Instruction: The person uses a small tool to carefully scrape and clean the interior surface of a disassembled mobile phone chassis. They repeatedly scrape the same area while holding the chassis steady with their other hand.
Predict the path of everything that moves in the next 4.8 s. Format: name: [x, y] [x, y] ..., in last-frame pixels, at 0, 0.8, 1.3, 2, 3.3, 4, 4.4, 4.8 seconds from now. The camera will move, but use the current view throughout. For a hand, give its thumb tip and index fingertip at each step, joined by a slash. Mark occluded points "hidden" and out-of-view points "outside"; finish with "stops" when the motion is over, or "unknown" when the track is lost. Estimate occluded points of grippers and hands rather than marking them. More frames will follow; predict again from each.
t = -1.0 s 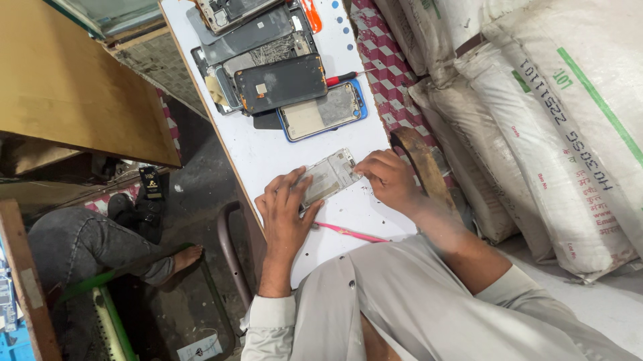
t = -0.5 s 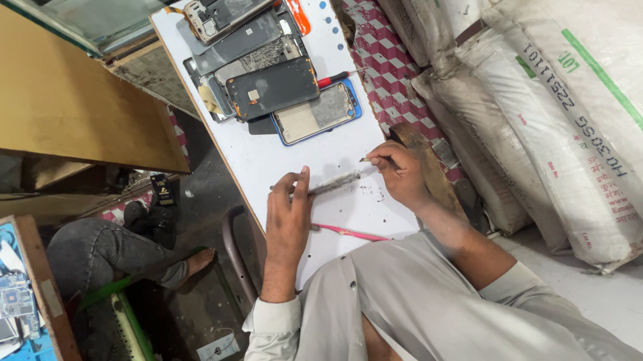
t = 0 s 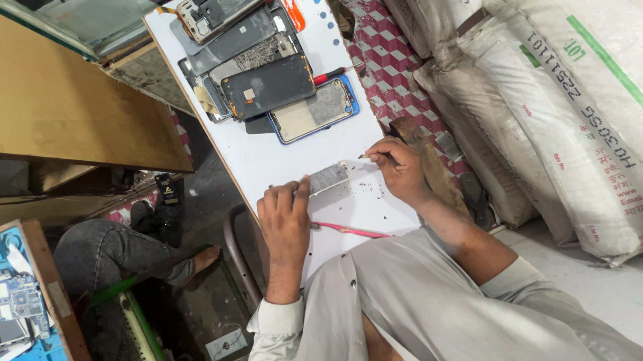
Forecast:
silver phone chassis: [318, 182] [294, 181] [295, 179] [293, 178] [266, 184] [307, 174] [313, 173] [314, 173]
small metal scraping blade: [365, 156] [353, 207] [352, 186] [351, 182] hidden hidden hidden hidden
left hand: [300, 197]/[304, 177] [293, 197]/[271, 182] [295, 195]/[271, 181] [311, 203]/[272, 181] [282, 204]/[246, 191] [311, 197]/[282, 174] [314, 197]/[290, 171] [320, 201]/[290, 170]
right hand: [370, 154]/[370, 152] [359, 207]/[361, 201] [358, 183]/[361, 185] [361, 182]/[365, 186] [371, 141]/[373, 143] [376, 170]/[374, 167] [384, 149]/[388, 152] [416, 122]/[418, 116]

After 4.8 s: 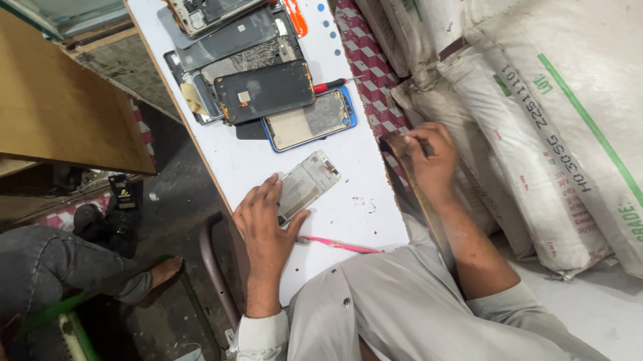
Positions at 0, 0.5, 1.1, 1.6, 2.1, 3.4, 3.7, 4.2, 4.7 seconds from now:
small metal scraping blade: hidden hidden [384, 141] [341, 175] [332, 172] stops
left hand: [308, 216]/[278, 183] [307, 215]/[282, 184] [306, 215]/[284, 187] [304, 211]/[288, 189] stops
right hand: [406, 139]/[408, 134] [395, 140]/[396, 136] [390, 142]/[388, 131] [349, 181]/[343, 172] [338, 176]/[334, 174] [341, 173]/[334, 172] stops

